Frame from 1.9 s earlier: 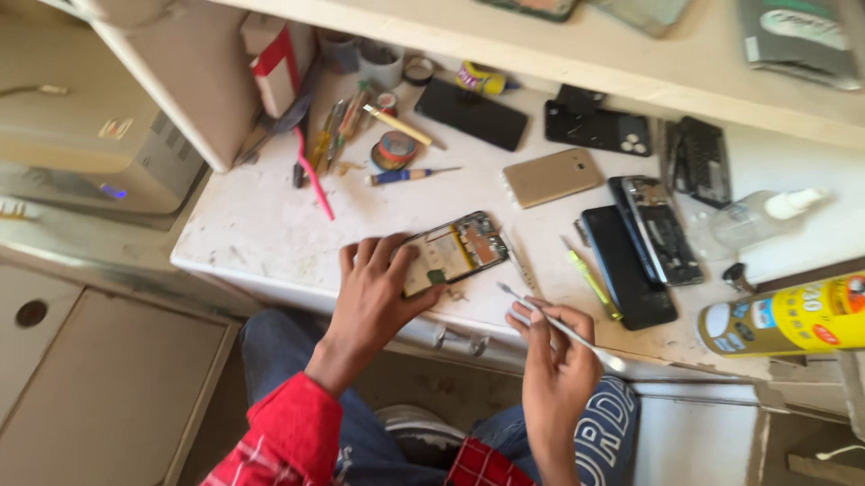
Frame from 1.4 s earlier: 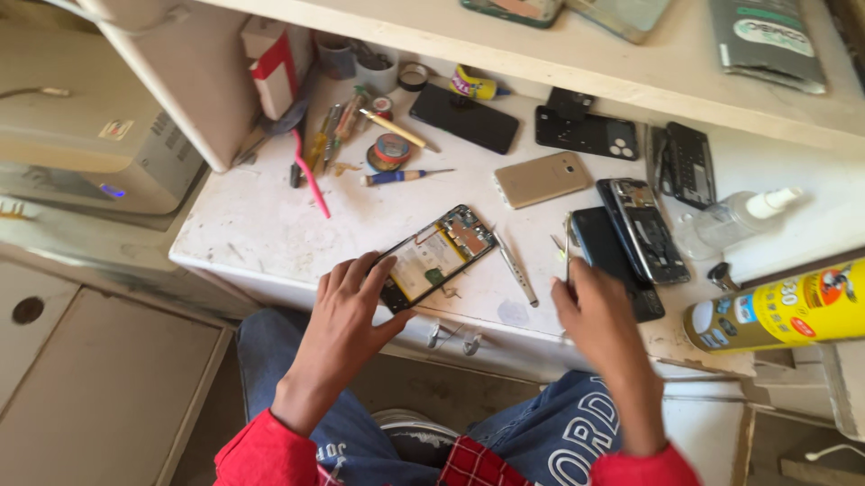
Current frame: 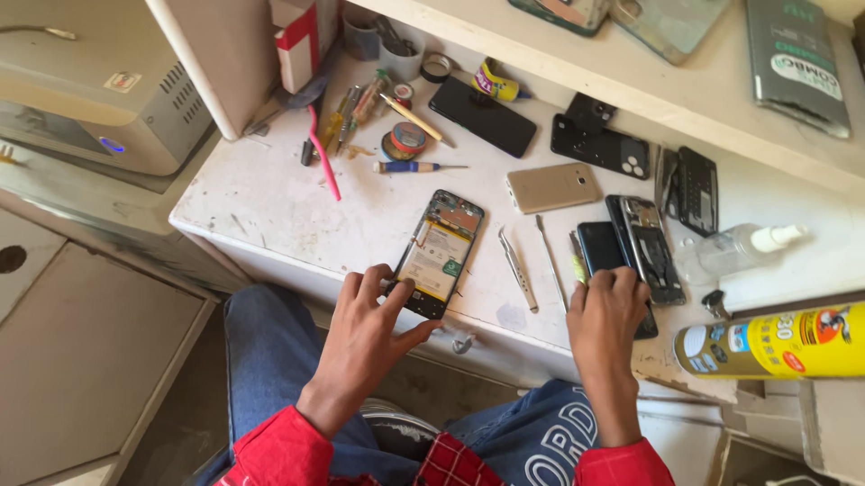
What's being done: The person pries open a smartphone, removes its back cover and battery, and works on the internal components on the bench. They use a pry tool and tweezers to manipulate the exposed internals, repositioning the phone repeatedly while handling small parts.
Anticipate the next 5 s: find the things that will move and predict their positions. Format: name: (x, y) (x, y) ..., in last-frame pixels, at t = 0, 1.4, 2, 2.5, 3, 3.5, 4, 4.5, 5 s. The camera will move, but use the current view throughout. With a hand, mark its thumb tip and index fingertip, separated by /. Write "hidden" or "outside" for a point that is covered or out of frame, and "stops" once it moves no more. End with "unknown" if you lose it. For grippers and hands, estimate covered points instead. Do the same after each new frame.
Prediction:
yellow-green precision screwdriver: (577, 263) (459, 280) (462, 273) (450, 278) (447, 272) (414, 268) (403, 268) (403, 269) (396, 269)
left hand: (430, 323)/(411, 282) (452, 300)/(435, 255) (457, 301)/(423, 248) (455, 309)/(415, 259) (446, 323)/(417, 279) (441, 324)/(426, 285) stops
right hand: (578, 286)/(591, 284) (478, 286)/(492, 282) (479, 277)/(495, 272) (469, 281)/(488, 273) (464, 272)/(482, 259) (435, 266)/(450, 250) (434, 263)/(448, 248) (428, 252)/(447, 252) (430, 260)/(440, 246)

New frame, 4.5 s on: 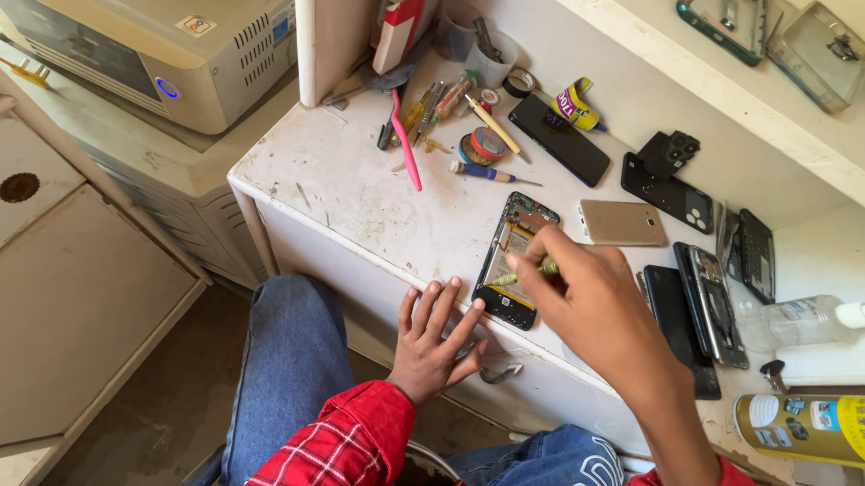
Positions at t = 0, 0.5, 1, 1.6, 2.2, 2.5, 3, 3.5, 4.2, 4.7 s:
yellow-green precision screwdriver: (520, 274) (519, 273) (531, 282) (541, 304) (538, 298) (537, 296) (535, 293) (537, 298) (564, 300) (551, 309)
right hand: (515, 264)/(534, 268) (519, 273)/(532, 260) (526, 275)/(534, 268) (544, 302)/(555, 292) (543, 288)/(560, 283) (526, 300)/(550, 285) (531, 297)/(537, 265) (534, 300)/(541, 269) (564, 309)/(584, 293) (547, 324)/(560, 302)

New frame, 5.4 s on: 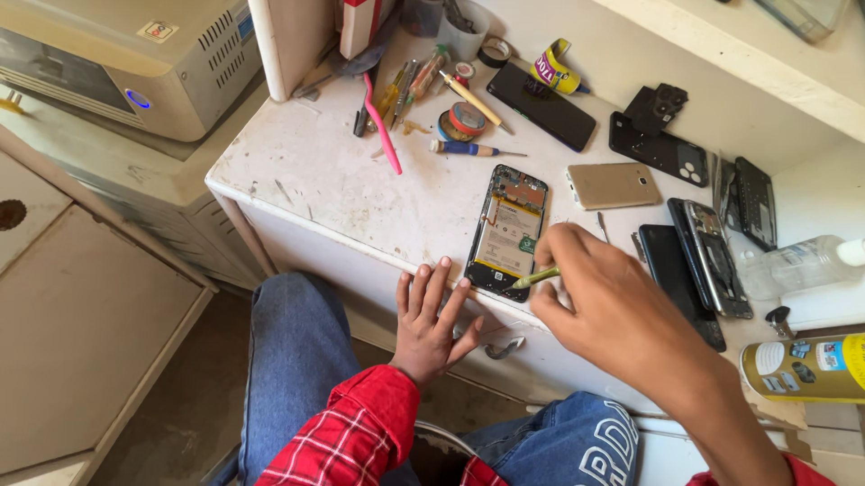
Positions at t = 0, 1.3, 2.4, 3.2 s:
left hand: (475, 320)/(463, 280) (469, 322)/(456, 284) (443, 335)/(441, 301) (440, 340)/(437, 301)
right hand: (541, 286)/(558, 264) (540, 290)/(552, 279) (511, 300)/(527, 273) (498, 294)/(517, 293)

